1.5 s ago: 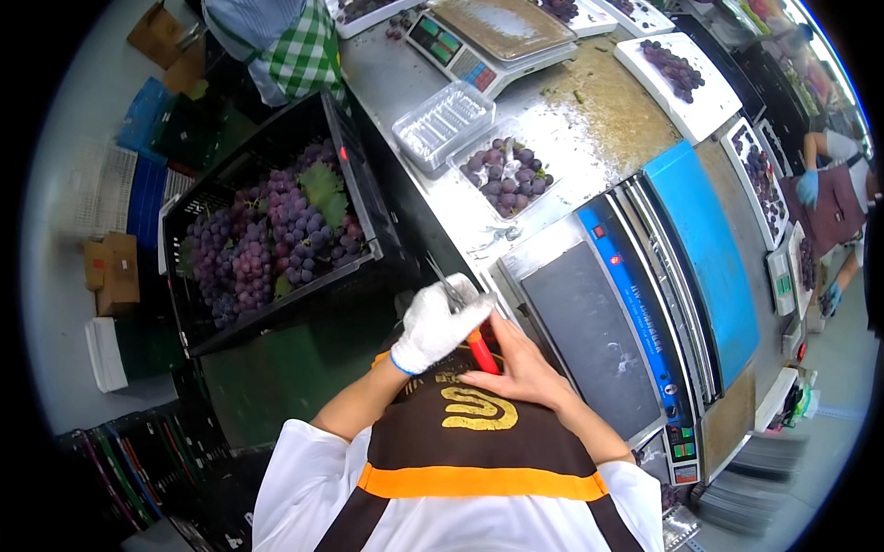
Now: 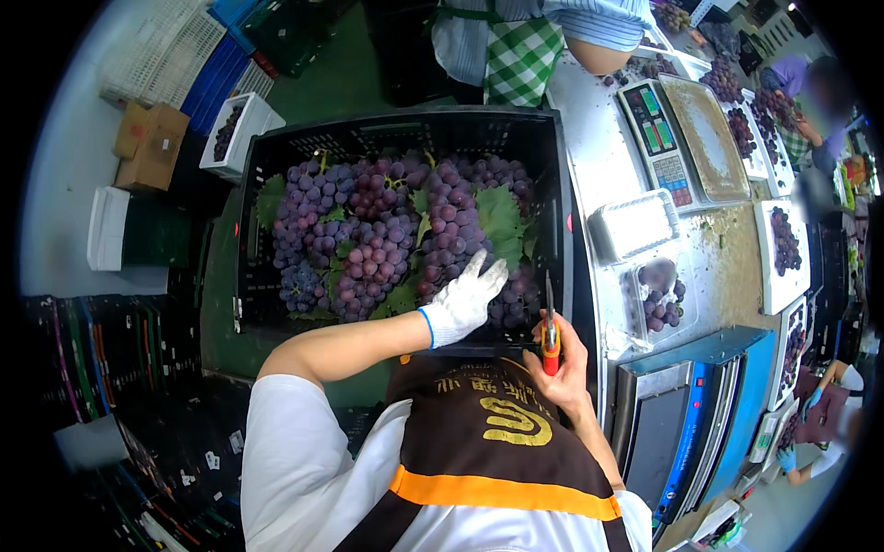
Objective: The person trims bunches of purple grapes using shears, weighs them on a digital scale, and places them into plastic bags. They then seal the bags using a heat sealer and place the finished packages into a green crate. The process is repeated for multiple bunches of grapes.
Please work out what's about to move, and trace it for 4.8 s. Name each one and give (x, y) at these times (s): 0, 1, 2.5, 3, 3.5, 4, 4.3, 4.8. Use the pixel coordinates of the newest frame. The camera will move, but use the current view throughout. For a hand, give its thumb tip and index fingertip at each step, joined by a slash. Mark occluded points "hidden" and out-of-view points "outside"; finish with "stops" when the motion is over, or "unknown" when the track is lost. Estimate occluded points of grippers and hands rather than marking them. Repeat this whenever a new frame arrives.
red-handled pruning shears: (550, 335) (528, 320) (623, 389) (653, 427) (652, 382) (632, 412) (654, 439) (676, 399)
left hand: (480, 299)/(504, 273) (474, 297)/(503, 275) (596, 339)/(600, 331) (570, 325)/(554, 307) (576, 319)/(565, 306) (566, 322)/(549, 309) (561, 320)/(544, 304) (712, 215)/(700, 208)
right hand: (529, 355)/(545, 313) (515, 345)/(536, 305) (596, 400)/(624, 375) (630, 427)/(655, 413) (639, 375)/(678, 369) (627, 427)/(657, 413) (639, 441)/(670, 442) (665, 394)/(695, 395)

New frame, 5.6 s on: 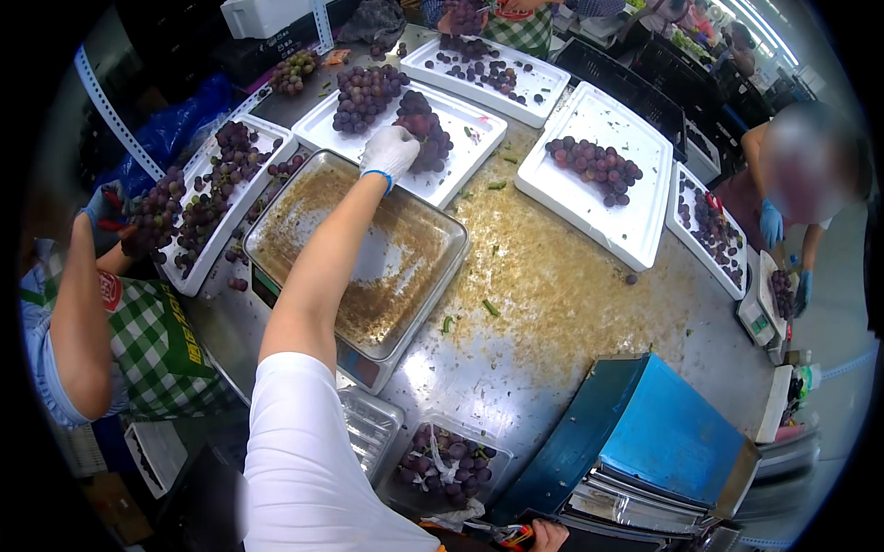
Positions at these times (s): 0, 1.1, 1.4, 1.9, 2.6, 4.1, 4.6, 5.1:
red-handled pruning shears: (511, 535) (517, 532) (518, 531) hidden hidden (512, 523) outside outside
bunch of purple grapes: (424, 134) (432, 130) (439, 129) (438, 131) (441, 127) (476, 298) (469, 504) (429, 515)
left hand: (417, 147)/(412, 146) (401, 97)/(414, 106) (427, 101)/(433, 107) (431, 110)/(441, 114) (433, 114)/(432, 118) (400, 313)/(435, 285) (412, 504)/(442, 467) (388, 514)/(411, 475)
right hand: (521, 530)/(535, 521) (521, 523)/(535, 512) (521, 522)/(535, 510) (521, 520)/(537, 508) (519, 522)/(537, 507) (506, 528)/(537, 513) outside outside

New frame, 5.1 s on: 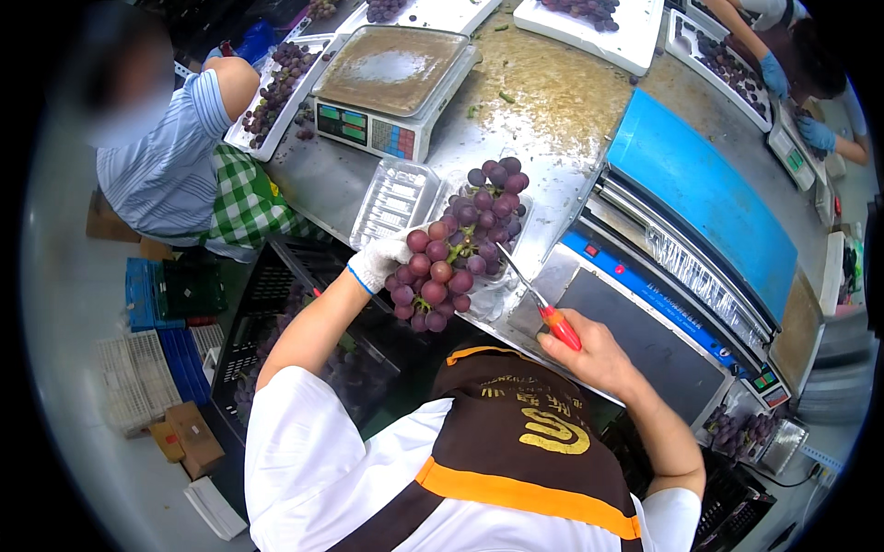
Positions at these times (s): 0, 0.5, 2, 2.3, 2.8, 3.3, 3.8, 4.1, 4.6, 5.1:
red-handled pruning shears: (548, 315) (518, 292) (512, 282) (512, 283) (513, 283) (534, 293) (518, 286) (519, 279) (531, 283) (527, 274)
bunch of purple grapes: (453, 248) (446, 252) (448, 260) (449, 261) (445, 263) (431, 272) (435, 274) (440, 273) (425, 286) (427, 283)
left hand: (414, 248)/(443, 229) (409, 255)/(445, 237) (424, 260)/(446, 248) (423, 262)/(445, 246) (420, 263)/(448, 245) (411, 254)/(438, 244) (423, 250)/(445, 238) (418, 260)/(444, 242) stops
right hand: (542, 341)/(556, 327) (513, 315)/(533, 319) (511, 306)/(526, 312) (514, 308)/(528, 306) (520, 307)/(530, 304) (532, 320)/(543, 306) (545, 317)/(548, 272) (546, 309)/(546, 268) (538, 307)/(552, 314) (540, 299)/(556, 306)

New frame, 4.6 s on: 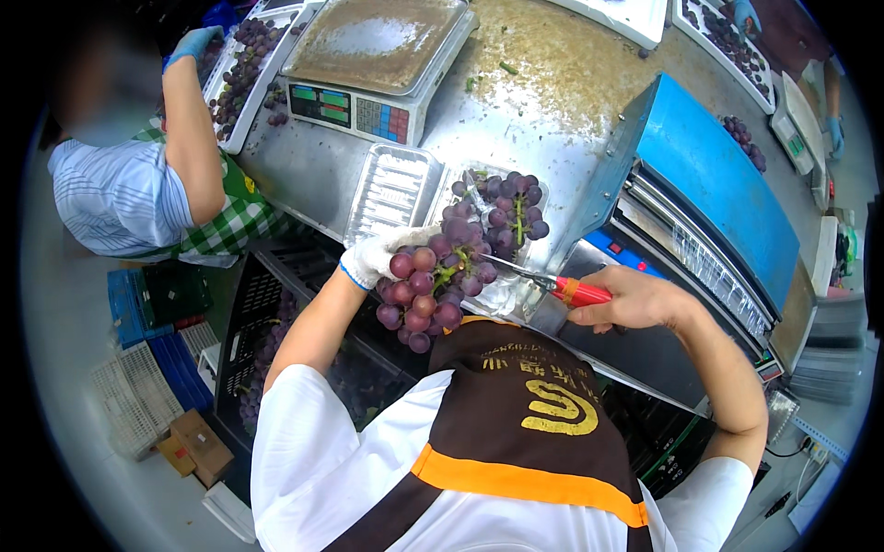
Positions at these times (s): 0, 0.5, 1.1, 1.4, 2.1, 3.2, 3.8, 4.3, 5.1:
red-handled pruning shears: (559, 287) (555, 278) (554, 267) (555, 271) (548, 260) (567, 340) (563, 283) (554, 277) (562, 275)
bunch of purple grapes: (432, 283) (436, 281) (438, 276) (435, 274) (439, 272) (430, 271) (448, 261) stops
left hand: (416, 250)/(437, 234) (419, 255)/(444, 236) (422, 251)/(446, 232) (422, 244)/(444, 225) (418, 253)/(449, 230) (427, 237)/(453, 225) (436, 242)/(477, 216) (436, 248)/(484, 218) (444, 251)/(489, 223)
right hand: (571, 316)/(581, 318) (572, 308)/(586, 310) (574, 296)/(587, 289) (572, 301)/(584, 306) (565, 292)/(576, 294) (568, 366)/(571, 333) (597, 308)/(605, 279) (580, 300)/(592, 269) (592, 297)/(606, 276)

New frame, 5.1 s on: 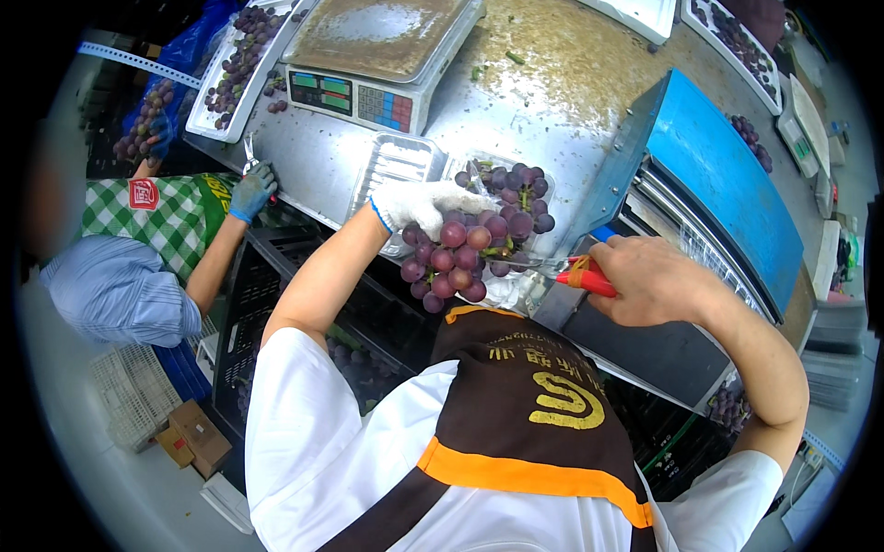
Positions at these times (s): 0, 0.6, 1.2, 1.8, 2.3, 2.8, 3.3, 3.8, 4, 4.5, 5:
red-handled pruning shears: (569, 272) (563, 269) (563, 232) (615, 283) (629, 304) (621, 315) (625, 316) (632, 336) stops
bunch of purple grapes: (456, 257) (458, 257) (466, 225) (454, 208) (444, 221) (448, 220) (467, 221) (531, 220) (537, 216) (513, 269) (517, 269)
left hand: (449, 245)/(494, 215) (449, 250)/(496, 215) (455, 212)/(506, 183) (458, 182)/(484, 174) (434, 174)/(454, 175) (436, 172)/(455, 179) (447, 170)/(465, 179) (515, 199)/(531, 177) (516, 204)/(543, 185) (499, 221)/(524, 201) (513, 220)/(534, 213)
right hand: (599, 295)/(613, 273) (598, 286)/(608, 277) (607, 248)/(603, 232) (642, 309)/(644, 273) (633, 327)/(659, 291) (622, 339)/(652, 306) (631, 336)/(655, 309) (617, 252)/(627, 220) (619, 249)/(626, 220) (578, 290)/(576, 275) (588, 282)/(584, 279)

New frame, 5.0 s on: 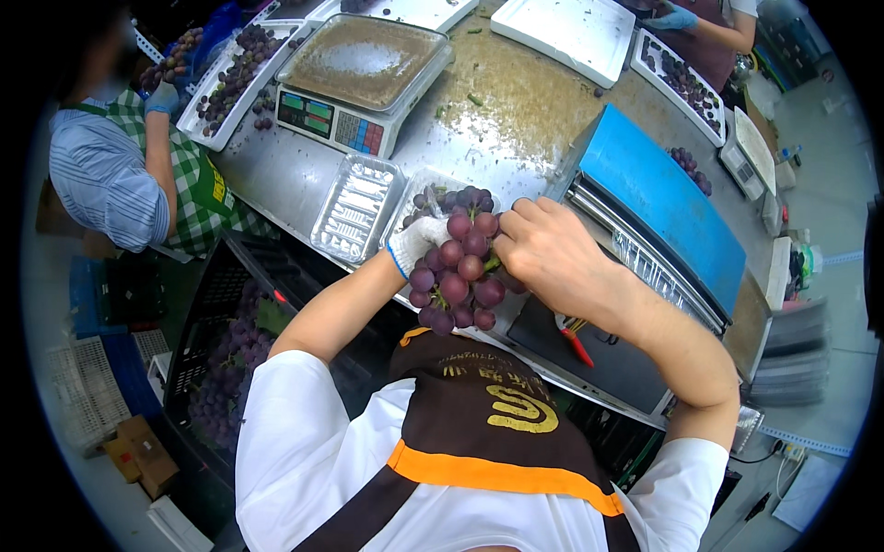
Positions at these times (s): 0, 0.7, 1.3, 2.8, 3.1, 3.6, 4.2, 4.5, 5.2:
bunch of purple grapes: (463, 266) (485, 277) (485, 219) (530, 180) (543, 210) (516, 214) (487, 222) (472, 227) (435, 208)
left hand: (461, 231)/(481, 227) (497, 238)/(515, 232) (487, 181)/(518, 168) (498, 202)/(528, 124) (500, 253)/(562, 207) (443, 222)/(435, 177) (415, 190)/(461, 186) (417, 188)/(462, 185) (416, 163)/(458, 157)
right hand: (525, 261)/(521, 258) (534, 261)/(542, 242) (576, 192)/(575, 170) (560, 164)/(503, 157) (551, 174)/(509, 151) (541, 203)/(509, 189) (516, 208)/(511, 174) (483, 226)/(511, 177) (488, 231)/(515, 178)

